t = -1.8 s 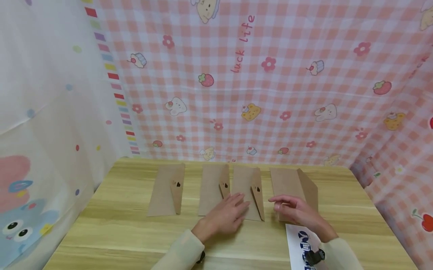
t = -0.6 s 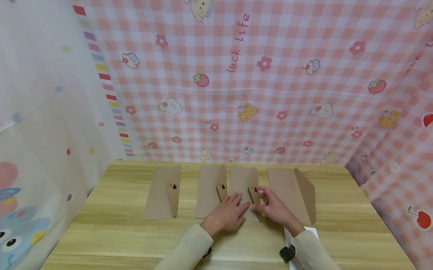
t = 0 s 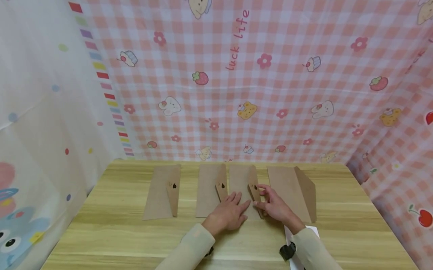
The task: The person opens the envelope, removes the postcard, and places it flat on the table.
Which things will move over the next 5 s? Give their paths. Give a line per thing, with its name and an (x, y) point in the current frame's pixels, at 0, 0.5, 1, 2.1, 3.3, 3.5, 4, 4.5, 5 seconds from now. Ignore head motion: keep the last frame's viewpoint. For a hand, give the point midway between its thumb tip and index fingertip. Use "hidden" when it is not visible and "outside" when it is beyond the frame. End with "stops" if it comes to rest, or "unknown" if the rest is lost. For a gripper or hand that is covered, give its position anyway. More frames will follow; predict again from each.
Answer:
right hand: (253, 191) (253, 190) (253, 190) (257, 191) (263, 190) (263, 189) (262, 188) stops

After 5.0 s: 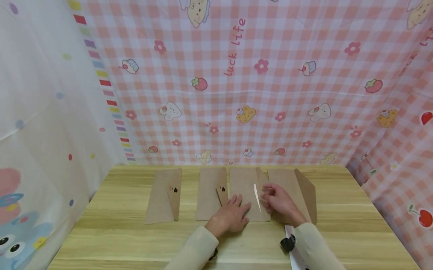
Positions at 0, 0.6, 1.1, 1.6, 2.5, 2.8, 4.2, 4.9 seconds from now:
left hand: (248, 208) (251, 201) (253, 199) (254, 198) stops

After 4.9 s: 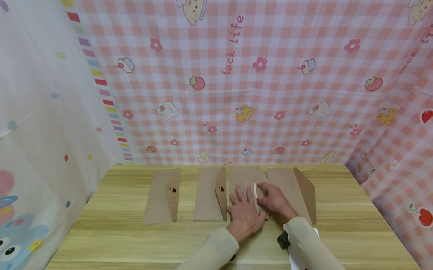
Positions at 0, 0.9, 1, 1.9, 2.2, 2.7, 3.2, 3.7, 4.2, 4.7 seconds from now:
left hand: (252, 195) (253, 198) (253, 198) (253, 200) (251, 202) (249, 205) (249, 206) unknown

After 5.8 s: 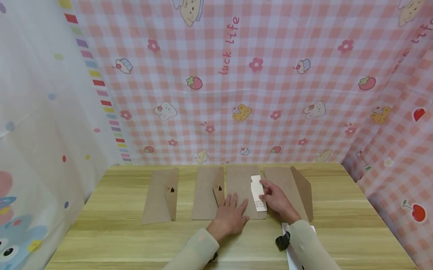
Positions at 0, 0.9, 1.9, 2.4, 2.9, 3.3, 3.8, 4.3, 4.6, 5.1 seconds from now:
right hand: (257, 186) (257, 186) (257, 187) (258, 187) (258, 187) (260, 186) (263, 186) (264, 186) stops

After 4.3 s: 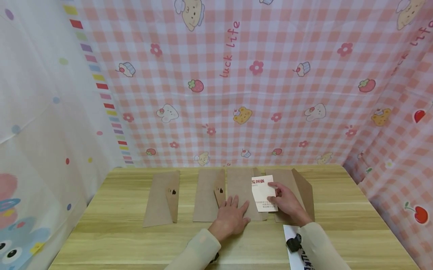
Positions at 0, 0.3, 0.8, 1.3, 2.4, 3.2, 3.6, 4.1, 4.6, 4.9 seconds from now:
cream postcard with red Chinese text: (264, 194) (264, 194) (264, 195) (266, 195) (276, 193) (279, 196) (278, 200) (278, 207) (276, 213) (275, 217)
right hand: (265, 188) (265, 190) (267, 191) (269, 192) (279, 188) (283, 190) (282, 194) (282, 200) (280, 207) (280, 210)

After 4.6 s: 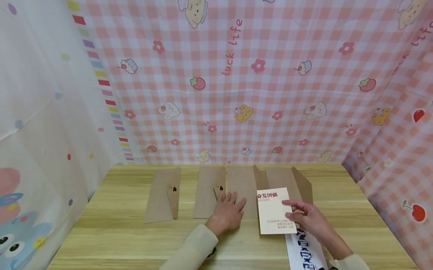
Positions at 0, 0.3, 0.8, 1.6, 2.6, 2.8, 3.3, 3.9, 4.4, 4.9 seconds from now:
cream postcard with red Chinese text: (275, 211) (275, 214) (274, 217) (271, 228) (268, 235) (268, 235) (268, 237) (265, 239) (265, 242) (264, 243)
right hand: (280, 204) (279, 207) (279, 209) (275, 219) (272, 225) (272, 225) (272, 226) (271, 230) (271, 234) (270, 235)

